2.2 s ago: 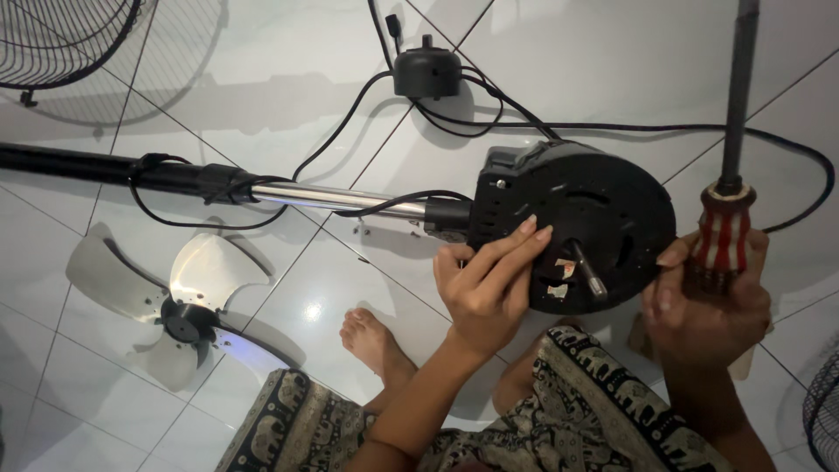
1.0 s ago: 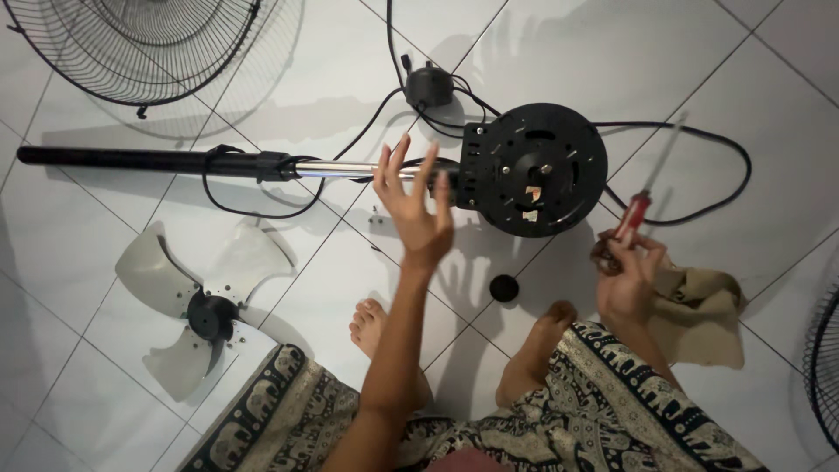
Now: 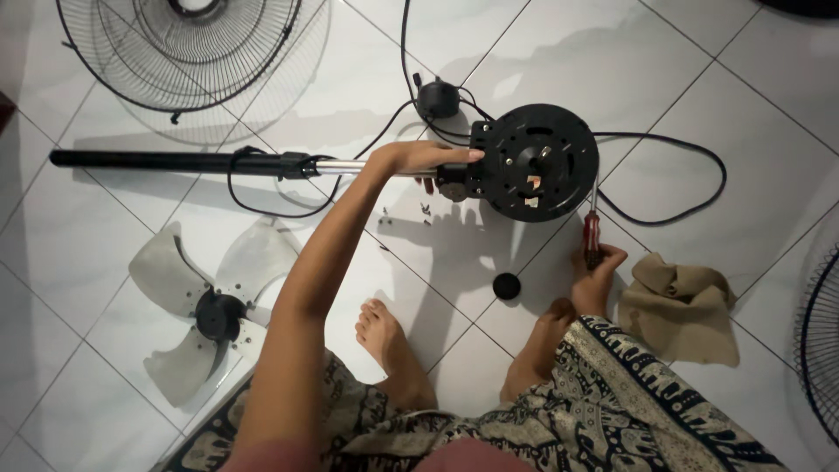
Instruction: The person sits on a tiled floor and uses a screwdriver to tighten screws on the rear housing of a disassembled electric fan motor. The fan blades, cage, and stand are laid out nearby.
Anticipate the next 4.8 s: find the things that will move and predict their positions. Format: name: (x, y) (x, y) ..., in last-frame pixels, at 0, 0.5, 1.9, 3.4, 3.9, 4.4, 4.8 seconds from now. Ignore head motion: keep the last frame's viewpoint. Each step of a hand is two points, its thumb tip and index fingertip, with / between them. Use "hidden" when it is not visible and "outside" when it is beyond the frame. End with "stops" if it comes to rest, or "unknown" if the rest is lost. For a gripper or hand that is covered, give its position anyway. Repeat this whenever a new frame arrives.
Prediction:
black fan motor on stand pole: (536, 163) (543, 167) (594, 177) (587, 165) stops
screwdriver with red and white handle: (593, 219) (585, 226) hidden hidden hidden (571, 218) (571, 218)
left hand: (478, 159)/(460, 170) (487, 185)/(456, 177) (525, 214)/(479, 199) (528, 202)/(478, 198) (526, 198)/(481, 198) (521, 190)/(481, 204) (503, 175)/(483, 201)
right hand: (578, 249)/(602, 247) (575, 250)/(598, 243) (627, 166)/(644, 132) (551, 188)/(559, 182) (584, 191)/(590, 191) (637, 218)/(642, 209) (638, 229)/(631, 213)

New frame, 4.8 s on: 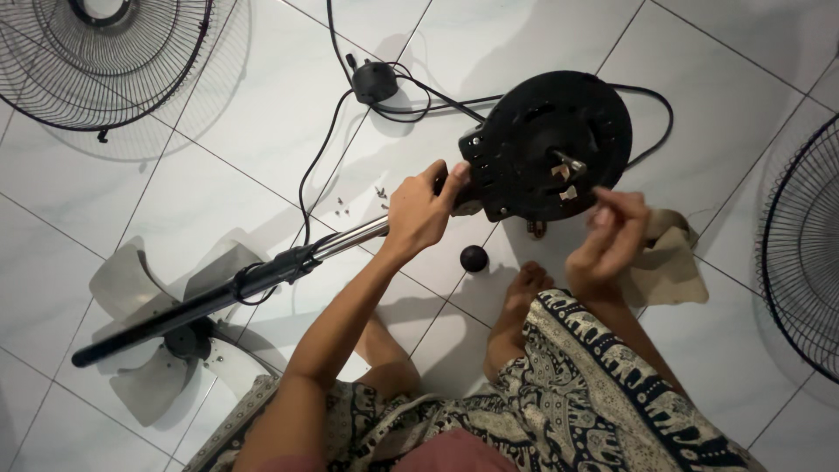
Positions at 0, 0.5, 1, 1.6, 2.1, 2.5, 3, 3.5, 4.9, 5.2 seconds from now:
black fan motor on stand pole: (552, 147) (555, 153) (550, 162) (548, 169) (552, 150) (549, 121) (542, 127) (545, 136) (531, 138) (533, 134)
left hand: (466, 167)/(450, 194) (481, 185)/(451, 200) (476, 178)/(450, 210) (486, 193)/(453, 219) (487, 194)/(455, 208) (487, 184)/(459, 200) (481, 178)/(460, 202) (484, 188)/(461, 206) (483, 195)/(448, 218) (484, 193)/(451, 216)
right hand: (612, 208)/(604, 191) (659, 120)/(644, 131) (632, 118)/(621, 127) (634, 126)/(625, 137) (658, 173)/(642, 174) (555, 199)/(537, 197) (520, 185)/(507, 180) (515, 198)/(513, 178) (605, 197)/(598, 194) (590, 196)/(597, 190)

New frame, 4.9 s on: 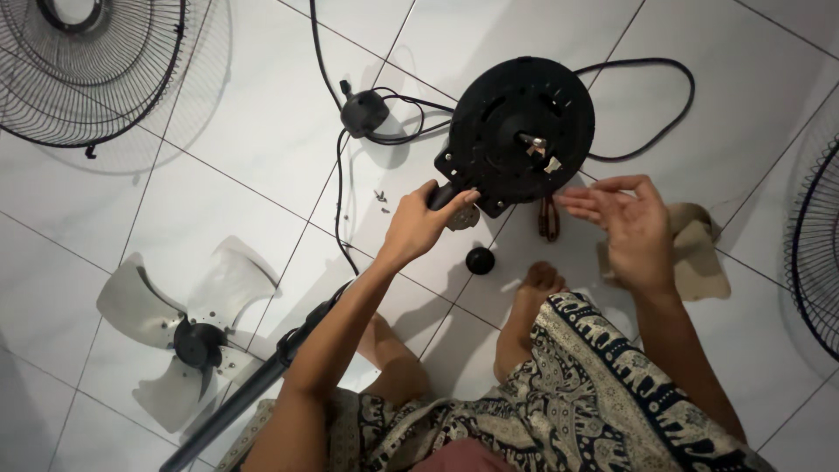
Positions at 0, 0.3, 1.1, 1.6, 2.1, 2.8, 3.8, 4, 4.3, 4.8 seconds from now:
black fan motor on stand pole: (520, 131) (522, 127) (525, 129) (527, 127) (527, 126) (509, 115) (504, 110) (504, 110) (504, 111) (487, 104)
screwdriver with red and white handle: (548, 210) (548, 210) hidden hidden hidden (567, 184) (575, 145) (571, 144) (552, 138) hidden
small silver screw: hidden hidden hidden (504, 156) (506, 154) (491, 140) (487, 134) (487, 134) (489, 136) (478, 130)
left hand: (472, 194)/(440, 217) (473, 192)/(443, 216) (479, 197)/(448, 211) (481, 197)/(450, 210) (483, 197)/(450, 213) (469, 184)/(436, 207) (466, 179)/(435, 203) (466, 178)/(435, 204) (467, 180)/(435, 204) (463, 172)/(432, 200)
right hand: (601, 190)/(594, 186) (582, 190)/(590, 184) (523, 164)/(524, 154) (504, 166)/(509, 151) (506, 166)/(514, 149) (566, 186)/(573, 185) (607, 158)/(617, 134) (604, 159)/(617, 133) (612, 145)/(605, 124) (571, 134)/(509, 109)

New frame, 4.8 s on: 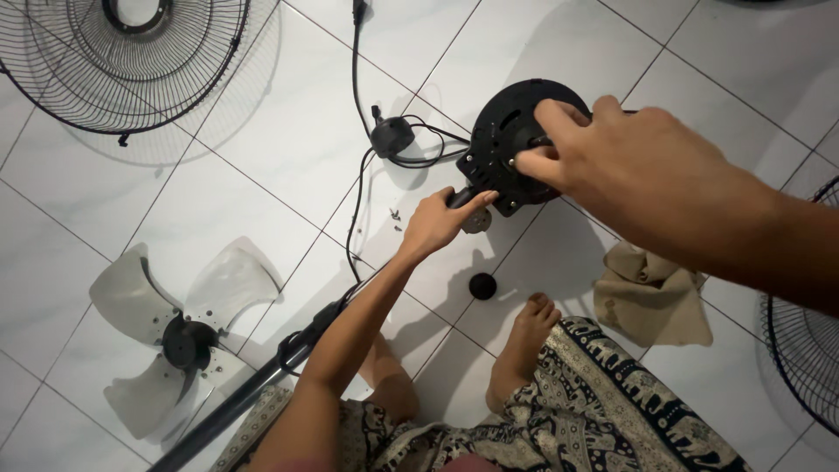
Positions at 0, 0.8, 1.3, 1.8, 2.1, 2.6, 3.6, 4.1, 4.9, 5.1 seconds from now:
screwdriver with red and white handle: hidden hidden (546, 141) (562, 130) (553, 147) (557, 137) (560, 152) (553, 129) (541, 151) (550, 133)
right hand: (614, 170)/(561, 142) (574, 167)/(545, 138) (562, 141)/(569, 96) (571, 146)/(583, 100) (555, 164)/(579, 108) (561, 168)/(576, 103) (582, 154)/(638, 131) (572, 134)/(602, 101) (558, 179)/(580, 152) (544, 146)/(602, 117)

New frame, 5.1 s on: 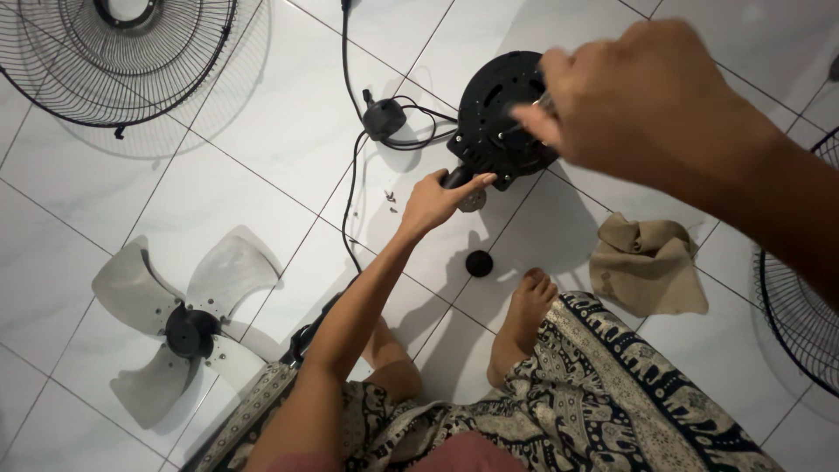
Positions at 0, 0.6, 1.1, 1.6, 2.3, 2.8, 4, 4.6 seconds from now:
black fan motor on stand pole: (506, 117) (510, 122) (532, 130) (523, 119) (522, 111) (532, 122) (539, 133) (538, 137)
screwdriver with red and white handle: (540, 108) (523, 125) (555, 134) (544, 130) (548, 111) (562, 126) (550, 120) (562, 136)
small silver screw: (499, 135) (508, 143) (515, 151) (513, 144) (506, 137) (514, 156) hidden (515, 170)
left hand: (487, 181)/(455, 201) (494, 188)/(461, 202) (504, 194)/(472, 205) (499, 186)/(467, 204) (497, 172)/(464, 201) (490, 174)/(447, 196) (487, 178)/(461, 188) (486, 175)/(455, 187)
right hand: (535, 120)/(593, 87) (537, 136)/(544, 104) (567, 159)/(560, 113) (550, 158)/(548, 105) (574, 131)/(574, 91) (612, 131)/(631, 106) (546, 114)/(604, 102) (576, 134)/(589, 104)

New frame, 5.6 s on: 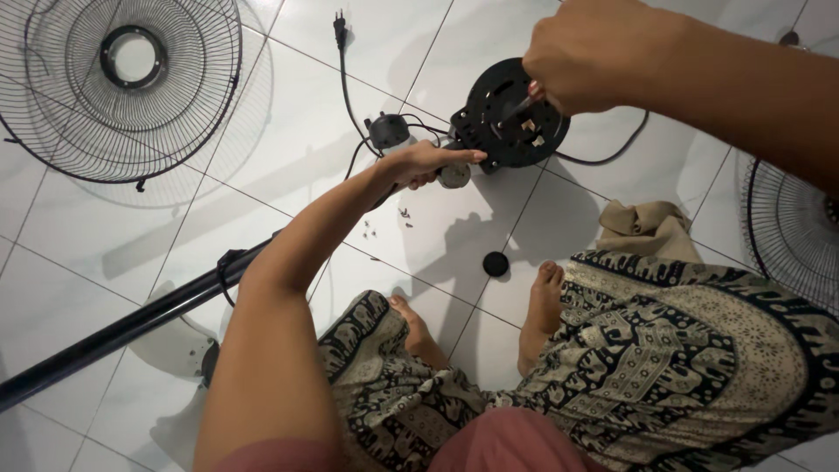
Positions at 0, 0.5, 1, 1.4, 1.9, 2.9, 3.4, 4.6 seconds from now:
screwdriver with red and white handle: (535, 92) (532, 85) (522, 85) (522, 90) (536, 67) (527, 85) (535, 87) (539, 92)
right hand: (562, 93)/(581, 80) (557, 80)/(544, 50) (519, 76)/(544, 33) (515, 80)/(541, 30) (521, 81)/(537, 28) (528, 73)/(545, 2) (524, 82)/(551, 42) (551, 106)/(589, 64)

